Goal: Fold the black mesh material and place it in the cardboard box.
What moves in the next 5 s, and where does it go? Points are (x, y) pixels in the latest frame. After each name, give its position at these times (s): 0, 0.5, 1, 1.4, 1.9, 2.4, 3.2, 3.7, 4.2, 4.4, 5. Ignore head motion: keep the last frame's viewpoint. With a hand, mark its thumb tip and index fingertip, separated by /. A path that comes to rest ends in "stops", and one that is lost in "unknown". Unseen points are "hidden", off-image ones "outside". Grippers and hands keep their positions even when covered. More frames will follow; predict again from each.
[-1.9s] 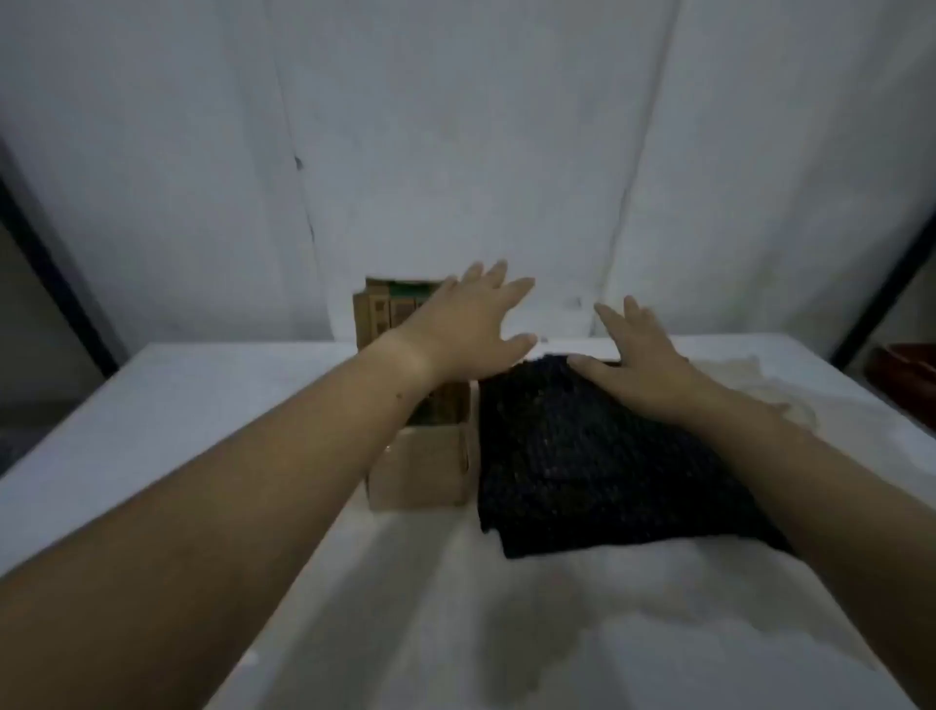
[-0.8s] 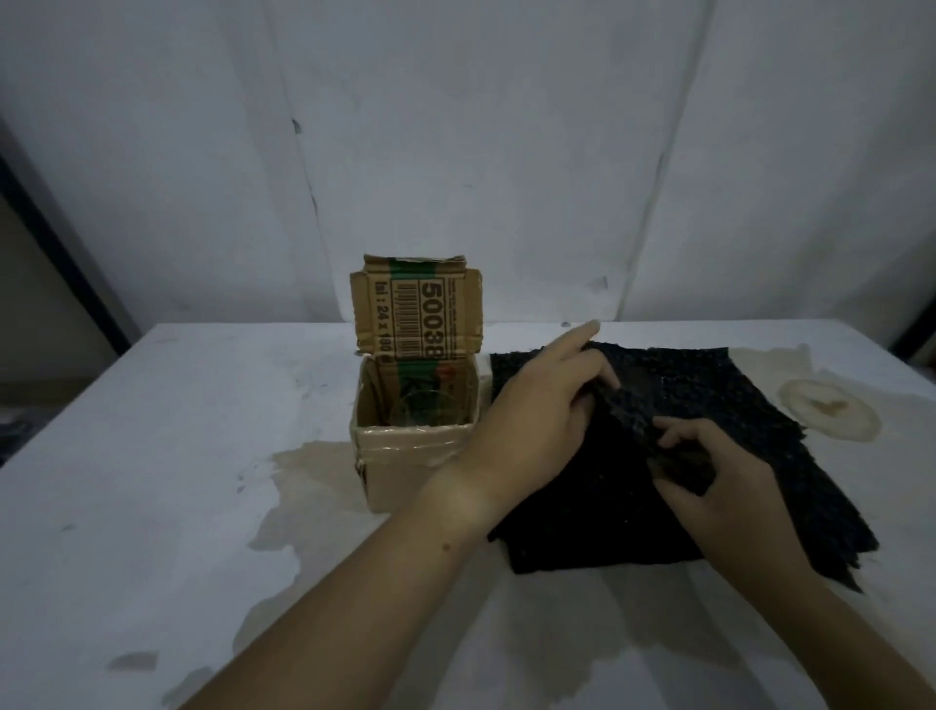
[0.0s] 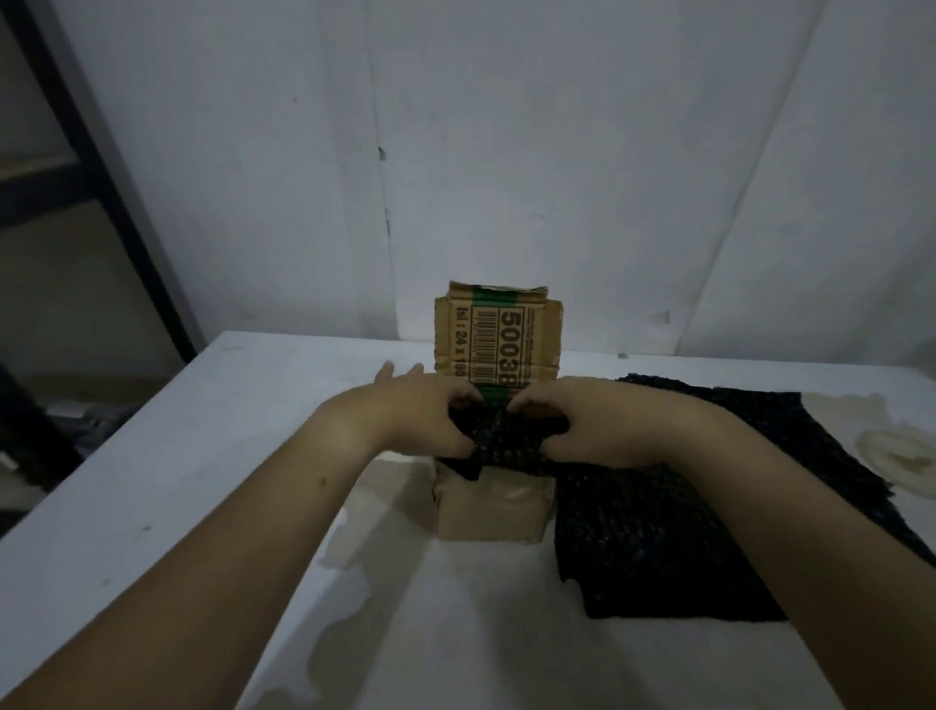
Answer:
left hand: (469, 446)/(484, 408) (475, 456)/(477, 443) (464, 440)/(477, 409) (465, 456)/(475, 417) (461, 437)/(464, 425) (460, 434)/(466, 427) (489, 455)/(480, 431) (460, 440)/(465, 430) (448, 427)/(459, 424) (452, 434)/(459, 427) (482, 441)/(470, 442)
right hand: (534, 443)/(500, 406) (523, 457)/(488, 412) (518, 431)/(551, 433) (514, 466)/(535, 485) (508, 513)/(548, 481) (506, 527)/(554, 496) (520, 463)/(514, 410) (520, 466)/(509, 407) (506, 473)/(482, 396) (509, 466)/(487, 401) (518, 448)/(509, 406)

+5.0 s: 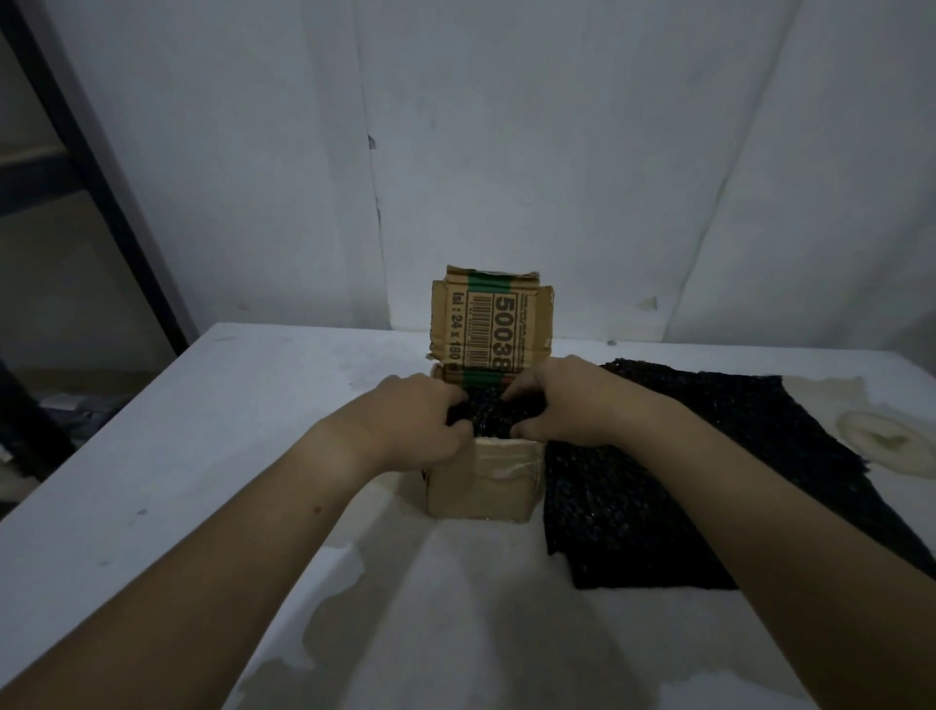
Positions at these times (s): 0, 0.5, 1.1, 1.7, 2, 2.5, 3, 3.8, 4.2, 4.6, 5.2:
small black mesh sheet: (493, 414) (521, 423) (521, 423) (521, 423) hidden hidden hidden hidden hidden hidden hidden
black mesh sheet: (622, 461) (622, 461) (647, 454) (652, 394) (492, 374) (478, 402) (485, 405) (486, 419) (484, 417) stops
left hand: (471, 421)/(460, 423) (535, 418)/(544, 363) (628, 550)/(613, 473) (651, 398)/(656, 356) (447, 360)/(447, 343) (448, 414)/(452, 360) (460, 417)/(454, 404) (475, 417)/(461, 407) (452, 438)/(450, 440) (446, 421)/(458, 433) (455, 471)/(452, 462)
right hand: (506, 428)/(498, 389) (589, 433)/(580, 382) (698, 532)/(683, 507) (681, 483)/(682, 451) (551, 427)/(549, 382) (502, 420)/(501, 368) (485, 421)/(492, 376) (489, 417)/(492, 393) (522, 458)/(513, 436) (516, 470)/(512, 448) (502, 467)/(507, 413)

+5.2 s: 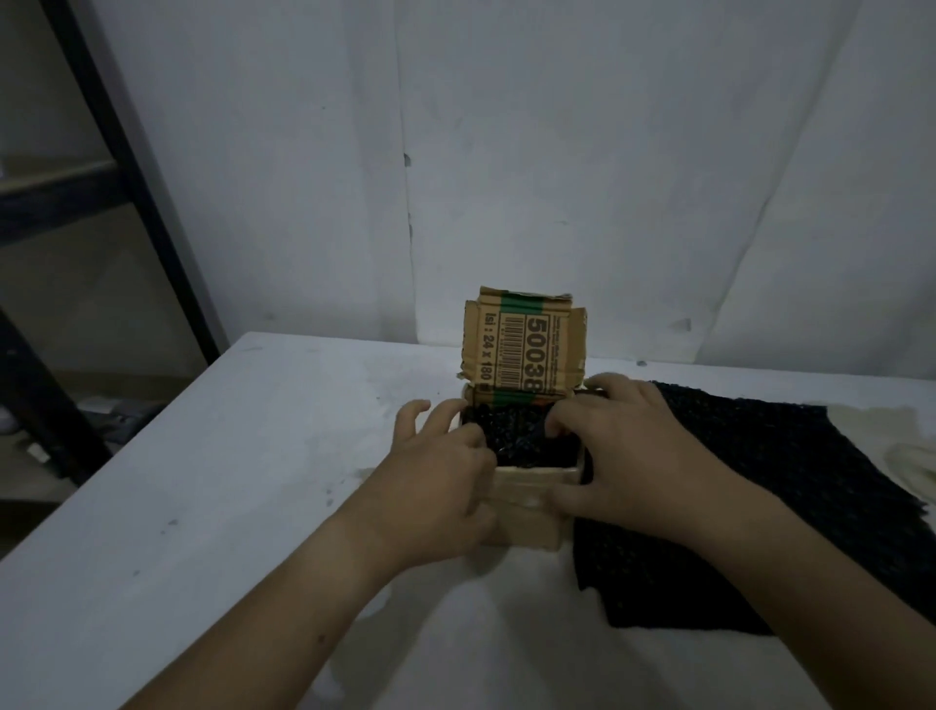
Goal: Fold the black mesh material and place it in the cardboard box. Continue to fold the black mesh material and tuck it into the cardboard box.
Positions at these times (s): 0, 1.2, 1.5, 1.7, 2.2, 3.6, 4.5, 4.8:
large black mesh sheet: (753, 461) (753, 461) (753, 461) (753, 461) (753, 461) (820, 373) (549, 473) (540, 481)
left hand: (489, 498)/(484, 486) (495, 443)/(498, 424) (471, 438)/(480, 431) (474, 437)/(474, 430) (503, 464)/(497, 444) (528, 496)/(534, 449) (458, 427)/(417, 353) (480, 454)/(463, 336)
right hand: (539, 496)/(543, 438) (526, 466)/(512, 400) (513, 467)/(510, 399) (510, 474)/(511, 399) (524, 437)/(517, 373) (822, 418)/(806, 397) (558, 440)/(565, 396) (542, 450)/(534, 412)

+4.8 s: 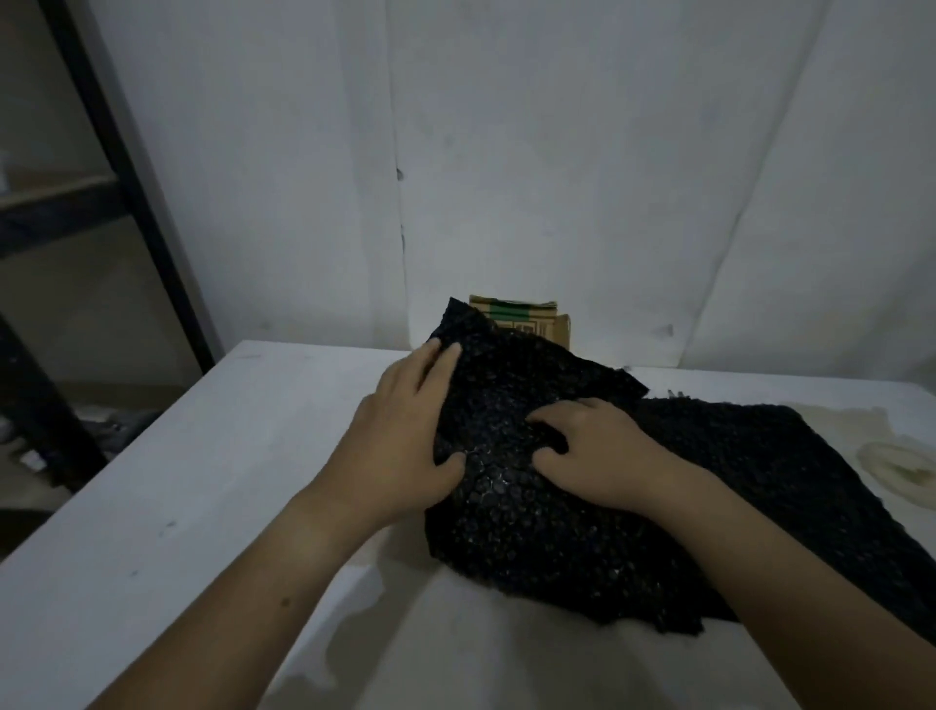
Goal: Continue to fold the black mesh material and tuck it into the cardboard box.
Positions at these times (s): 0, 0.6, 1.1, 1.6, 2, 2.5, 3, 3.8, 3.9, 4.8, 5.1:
large black mesh sheet: (526, 476) (523, 473) (515, 456) (524, 464) (524, 480) (533, 468) (520, 471) (523, 461) (522, 466) (533, 459) (526, 463)
left hand: (470, 451)/(453, 339) (505, 443)/(504, 385) (500, 447)/(480, 429) (516, 446)/(493, 386) (511, 443)/(479, 445) (513, 440)/(480, 449) (509, 441)/(479, 449) (511, 441)/(486, 441) stops
right hand: (529, 448)/(522, 412) (521, 442)/(537, 381) (523, 442)/(522, 395) (525, 447)/(526, 388) (517, 449)/(520, 419) (544, 430)/(549, 382) (529, 434)/(518, 414) (539, 432)/(551, 429) (528, 435)/(551, 434) (562, 488)/(537, 427) (560, 515)/(570, 465)

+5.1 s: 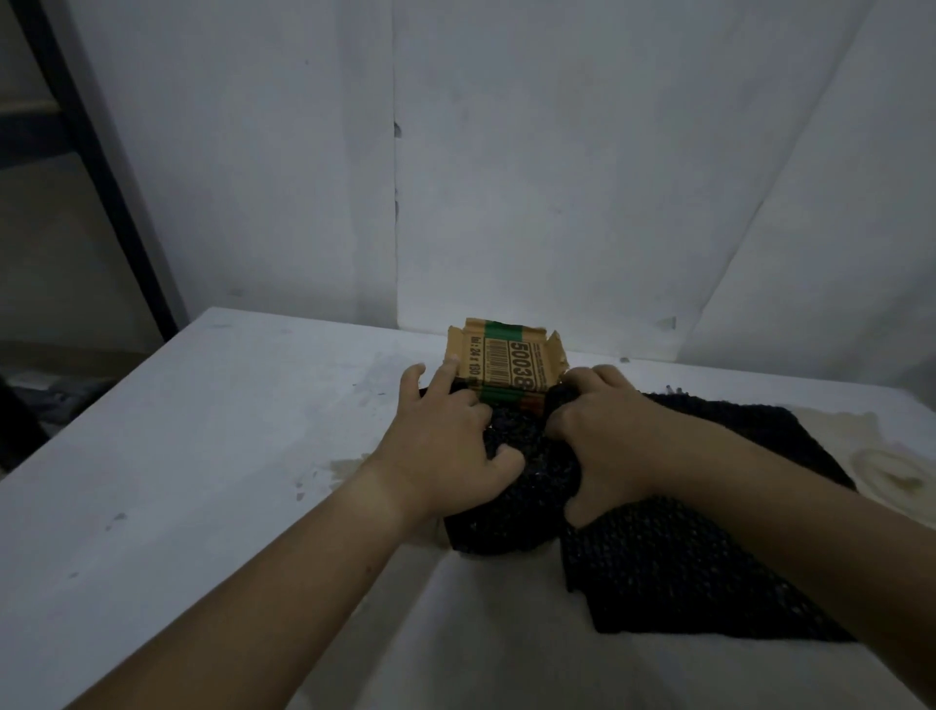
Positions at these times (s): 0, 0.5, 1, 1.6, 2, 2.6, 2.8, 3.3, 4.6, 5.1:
large black mesh sheet: (534, 468) (537, 468) (539, 459) (525, 460) (509, 463) (498, 461) (508, 463) (509, 455) (514, 436) (512, 431)
left hand: (512, 440)/(482, 438) (514, 439)/(481, 441) (514, 440)/(480, 442) (513, 440)/(487, 440) (472, 457)/(472, 466) (463, 447)/(439, 377) (467, 458)/(439, 395) (444, 437)/(417, 389) (488, 458)/(485, 432) (484, 496)/(456, 504)
right hand: (565, 524)/(573, 467) (588, 491)/(548, 463) (564, 484)/(560, 395) (534, 524)/(528, 419) (533, 529)/(517, 398) (572, 511)/(569, 461) (576, 508)/(561, 456) (565, 520)/(560, 455) (536, 514)/(532, 471) (528, 509)/(523, 483)

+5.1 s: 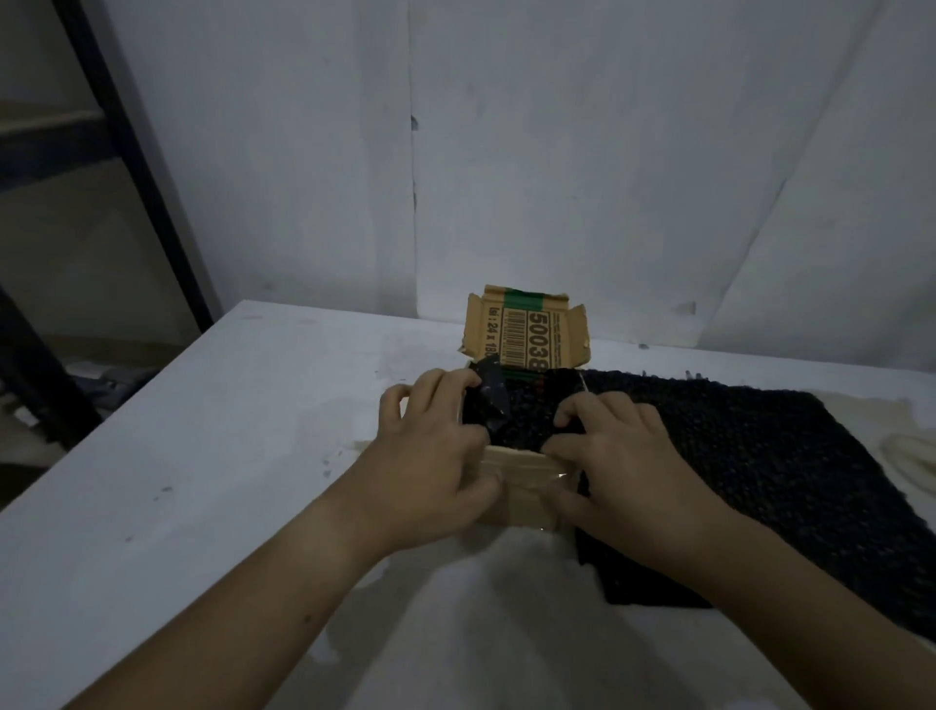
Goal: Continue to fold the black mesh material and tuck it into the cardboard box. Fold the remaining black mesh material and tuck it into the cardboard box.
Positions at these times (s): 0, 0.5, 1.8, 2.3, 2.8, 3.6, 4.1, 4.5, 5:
large black mesh sheet: (524, 410) (526, 406) (517, 411) (517, 409) (531, 407) (577, 410) stops
ragged black mesh sheet: (739, 476) (739, 476) (739, 476) (739, 476) (739, 476) (739, 476) (791, 489) (829, 425) (706, 348)
left hand: (496, 470)/(470, 479) (494, 454)/(501, 392) (468, 410)/(476, 394) (460, 416)/(466, 407) (489, 421)/(490, 405) (536, 386)/(547, 353) (563, 472)/(591, 428) (566, 479)/(592, 427) (532, 444)/(558, 415)
right hand: (539, 483)/(535, 460) (557, 470)/(557, 397) (529, 457)/(508, 379) (531, 456)/(514, 379) (558, 446)/(522, 376) (598, 396)/(585, 354) (686, 547)/(682, 511) (801, 429)/(781, 442) (659, 331)/(627, 352)

